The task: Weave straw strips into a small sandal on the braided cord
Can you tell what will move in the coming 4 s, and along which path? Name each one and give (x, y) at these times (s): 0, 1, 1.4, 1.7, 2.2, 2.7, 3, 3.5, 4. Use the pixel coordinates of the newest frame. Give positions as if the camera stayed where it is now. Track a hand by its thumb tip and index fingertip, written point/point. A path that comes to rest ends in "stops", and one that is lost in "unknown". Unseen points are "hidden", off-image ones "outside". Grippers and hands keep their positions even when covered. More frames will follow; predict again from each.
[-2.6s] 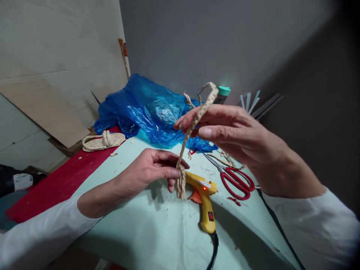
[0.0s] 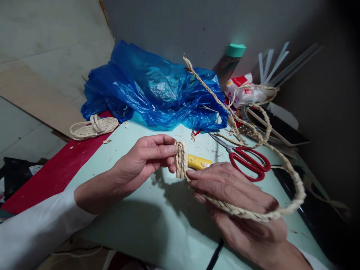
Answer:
braided straw cord with coiled end: (181, 160) (233, 144) (306, 119) (316, 115) (278, 120) (299, 109) (271, 87) (241, 63) (248, 99)
left hand: (180, 149)/(181, 147) (227, 138)/(218, 134) (259, 84)/(246, 95) outside/(328, 107) (305, 83)/(287, 98) (316, 127)/(327, 131) (293, 105)/(305, 108) (242, 78)/(244, 90) (248, 111)/(243, 121)
right hand: (199, 197)/(186, 187) (244, 161)/(261, 153) (357, 122)/outside outside (310, 124)/(353, 102) (305, 138)/(354, 133) (265, 145)/(346, 99) (209, 192)/(199, 176) unknown

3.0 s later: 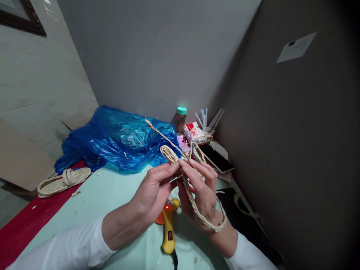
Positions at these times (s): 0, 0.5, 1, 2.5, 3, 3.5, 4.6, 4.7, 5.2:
braided straw cord with coiled end: (170, 156) (163, 139) (177, 153) (187, 164) (196, 160) (184, 167) (179, 162) (179, 162) (182, 164)
left hand: (180, 165)/(183, 167) (165, 146)/(167, 152) (178, 160)/(177, 167) (185, 176)/(186, 188) (183, 165)/(189, 166) (189, 173)/(194, 173) (184, 167)/(185, 164) (184, 168)/(186, 163) (186, 171)/(190, 168)
right hand: (184, 184)/(183, 168) (152, 227)/(145, 215) (230, 170)/(215, 177) (184, 174)/(192, 187) (192, 166)/(185, 166) (185, 175)/(191, 192) (200, 166)/(204, 186) (202, 164)/(204, 182) (194, 169)/(203, 189)

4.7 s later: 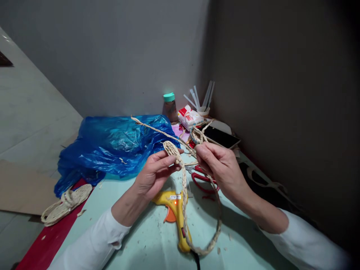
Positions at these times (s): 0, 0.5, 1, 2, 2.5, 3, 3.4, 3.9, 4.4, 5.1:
braided straw cord with coiled end: (173, 152) (175, 153) (175, 155) (181, 151) (178, 168) (169, 160) (160, 151) (164, 159) (176, 162) (179, 163)
left hand: (178, 157)/(182, 151) (182, 160)/(185, 155) (182, 161)/(184, 160) (174, 153)/(176, 136) (180, 171)/(184, 166) (170, 158)/(173, 157) (164, 149)/(166, 149) (176, 154)/(173, 153) (183, 160)/(180, 159) (186, 161)/(188, 164)
right hand: (197, 146)/(205, 166) (190, 155)/(207, 173) (180, 165)/(181, 169) (183, 159)/(189, 167) (179, 168)/(185, 177) (181, 165)/(179, 175) (181, 164)/(175, 167) (188, 157)/(188, 154) (188, 158)/(191, 155) (189, 158)/(192, 156)

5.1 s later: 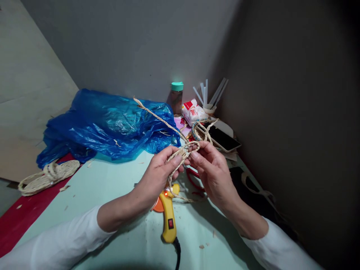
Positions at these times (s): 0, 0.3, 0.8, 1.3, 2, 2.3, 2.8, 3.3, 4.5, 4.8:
braided straw cord with coiled end: (179, 155) (176, 155) (175, 161) (163, 167) (169, 158) (174, 151) (172, 152) (173, 153) (173, 160) (174, 163)
left hand: (187, 154)/(188, 158) (185, 154)/(180, 162) (185, 163)/(180, 168) (171, 180)/(172, 164) (160, 169)/(162, 161) (166, 154)/(169, 142) (168, 157)/(174, 140) (168, 157)/(173, 142) (169, 162)/(175, 151) (166, 164)/(174, 154)
right hand: (191, 151)/(194, 150) (186, 154)/(191, 136) (183, 168)/(177, 154) (176, 175)/(168, 163) (183, 165)/(177, 151) (187, 161)/(183, 149) (184, 163)/(179, 147) (182, 163)/(178, 146) (179, 163)/(178, 156) (177, 165)/(177, 158)

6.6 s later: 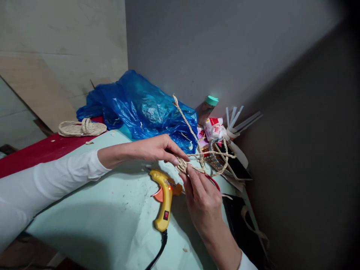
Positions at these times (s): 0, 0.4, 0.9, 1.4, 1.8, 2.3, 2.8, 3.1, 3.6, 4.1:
braided straw cord with coiled end: (182, 166) (184, 161) (180, 162) (179, 158) (172, 159) (173, 180) (180, 201) (181, 205) (180, 191) (181, 187)
left hand: (179, 164)/(190, 161) (174, 151)/(170, 161) (190, 172)/(189, 181) (187, 168)/(187, 173) (180, 169)/(181, 174) (174, 192)/(172, 204) (176, 216)/(174, 228) (177, 220)/(174, 231) (175, 202)/(171, 209) (177, 196)/(173, 202)
right hand: (184, 176)/(185, 165) (190, 173)/(189, 164) (186, 176)/(186, 165) (182, 176)/(184, 161) (174, 181)/(177, 165) (193, 169)/(188, 174) (187, 171)/(184, 175) (179, 181)/(180, 186) (192, 173)/(189, 173) (194, 186)/(194, 170)

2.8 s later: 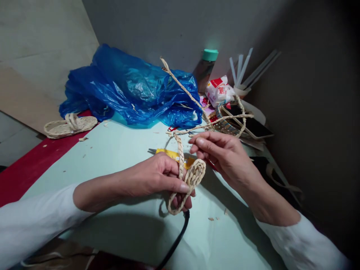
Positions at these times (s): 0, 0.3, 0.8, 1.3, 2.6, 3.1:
braided straw cord with coiled end: (195, 174) (197, 178) (192, 163) (193, 158) stops
left hand: (194, 190)/(194, 203) (196, 194)/(195, 205) (189, 176)/(187, 184) (190, 169)/(188, 176) (189, 163)/(195, 176) (186, 159)/(200, 174)
right hand: (196, 139)/(194, 144) (189, 151)/(192, 157) (203, 138)/(199, 140) (209, 151)/(204, 135) (200, 156)/(202, 139) (202, 156)/(204, 138)

